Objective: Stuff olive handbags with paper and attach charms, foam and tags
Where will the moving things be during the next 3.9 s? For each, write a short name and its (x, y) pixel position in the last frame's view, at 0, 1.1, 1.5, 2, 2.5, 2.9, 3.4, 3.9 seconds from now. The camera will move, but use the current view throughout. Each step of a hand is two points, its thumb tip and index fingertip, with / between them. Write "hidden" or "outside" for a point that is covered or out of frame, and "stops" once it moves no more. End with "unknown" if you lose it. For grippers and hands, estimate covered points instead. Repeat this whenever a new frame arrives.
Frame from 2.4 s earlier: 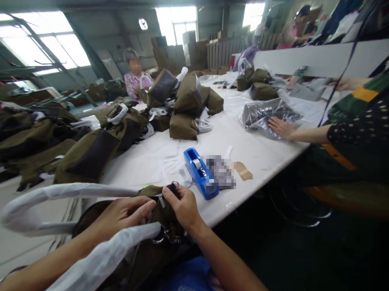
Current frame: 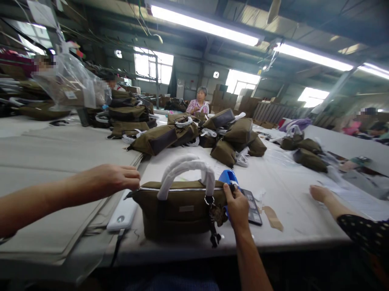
olive handbag with white-wrapped handles: (181, 210) (176, 216) (188, 214) (183, 206) (171, 177) (177, 180) (185, 185) (197, 196)
brown flower charm with tassels: (216, 217) (218, 220) (219, 222) (216, 202) (198, 164) (201, 171) (206, 177) (219, 192)
left hand: (130, 181)/(132, 194) (169, 172)/(171, 174) (199, 184)/(194, 184) (186, 151)/(181, 157) (172, 136)/(170, 139) (179, 142)/(177, 145) (193, 149)/(188, 152) (200, 158)/(194, 163)
right hand: (226, 185)/(223, 191) (222, 192)/(213, 202) (213, 190)/(209, 188) (218, 190)/(217, 181) (212, 193)/(207, 189) (197, 187)/(199, 184) (197, 181)/(200, 182) (223, 181)/(216, 183)

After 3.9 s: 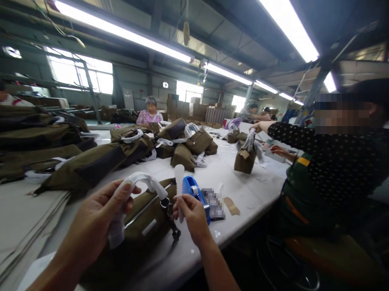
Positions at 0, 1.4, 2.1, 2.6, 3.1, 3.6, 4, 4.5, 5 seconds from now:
olive handbag with white-wrapped handles: (139, 234) (119, 259) (116, 260) (120, 261) (117, 260) (126, 248) (121, 233) (112, 230) (102, 233)
white serrated foam strip: (180, 188) (141, 194) (146, 177) (144, 181) (142, 178) (143, 180) (136, 186) (128, 194) (119, 203)
brown flower charm with tassels: (171, 212) hidden (166, 223) stops
left hand: (135, 184)/(135, 189) (137, 188)/(138, 185) (136, 181)/(135, 172) (134, 190)/(137, 181) (137, 184)/(130, 164) (140, 181)/(141, 175) (135, 174)/(136, 162) (120, 188)/(102, 162) (111, 237)/(110, 219)
right hand: (177, 195)/(173, 199) (147, 206)/(146, 208) (144, 186)/(142, 190) (139, 187)/(138, 195) (140, 187)/(138, 183) (182, 195)/(174, 189) (196, 212)/(191, 209) (176, 216)/(173, 211) (173, 230)/(170, 232)

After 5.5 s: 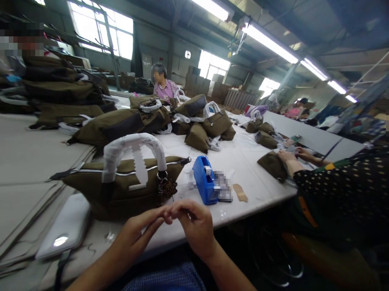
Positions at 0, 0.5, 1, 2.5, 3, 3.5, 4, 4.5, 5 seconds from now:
left hand: (162, 219)/(171, 211) (161, 215)/(164, 219) (168, 211)/(166, 221) (153, 182)/(152, 178) (150, 179)/(148, 178) (165, 178)/(164, 179) (169, 185)/(173, 182) (168, 186)/(170, 176) (167, 187)/(170, 178)
right hand: (175, 209)/(172, 212) (199, 195)/(198, 192) (172, 209)/(166, 208) (173, 178)/(167, 177) (184, 182)/(181, 180) (183, 180)/(180, 178) (176, 183)/(172, 179) (174, 185)/(174, 182) (172, 187)/(170, 185)

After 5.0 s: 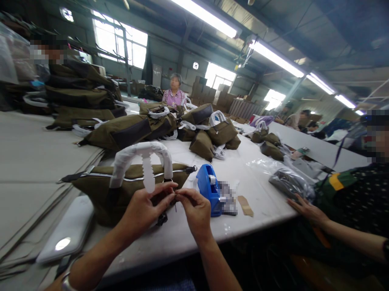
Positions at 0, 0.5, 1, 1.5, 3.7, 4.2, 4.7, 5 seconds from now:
brown flower charm with tassels: (170, 199) (171, 201) (171, 200) (173, 197) (159, 191) (159, 186) (158, 189) (157, 191)
white tissue paper sheet: hidden hidden hidden hidden hidden (216, 163) (166, 216) (172, 223)
left hand: (173, 196)/(176, 186) (172, 197)/(176, 193) (170, 194)/(174, 189) (165, 200)/(166, 179) (163, 186)/(162, 178) (164, 180)/(158, 170) (168, 191)/(162, 184) (157, 177)/(162, 176)
right hand: (178, 196)/(176, 194) (179, 196)/(175, 194) (180, 194)/(176, 191) (181, 195)/(183, 192) (188, 164)/(193, 171) (223, 182)/(221, 182) (183, 237)/(181, 226) (189, 213)/(186, 212)

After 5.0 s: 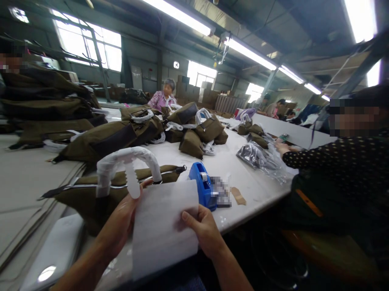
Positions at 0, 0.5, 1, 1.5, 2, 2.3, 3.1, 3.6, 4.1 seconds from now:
brown flower charm with tassels: (149, 197) (148, 201) (149, 210) (152, 211) (157, 211) (155, 211) (153, 210) (151, 208) hidden
white tissue paper sheet: (165, 226) (177, 246) (152, 244) (153, 240) (149, 237) (139, 251) (144, 250) (146, 239) (143, 227)
left hand: (145, 184)/(152, 181) (156, 199)/(151, 184) (150, 210)/(146, 209) (155, 211)/(153, 214) (133, 220)/(128, 220) (124, 216)/(129, 212) (150, 216)/(148, 209) (152, 222)/(151, 209) (145, 224)/(141, 199)
right hand: (182, 213)/(179, 213) (189, 226)/(185, 220) (166, 215)/(157, 216) (171, 212)/(163, 209) (158, 207)/(155, 199) (158, 205)/(155, 200) (167, 211)/(162, 208) (155, 210)/(155, 216) (155, 203)/(157, 215)

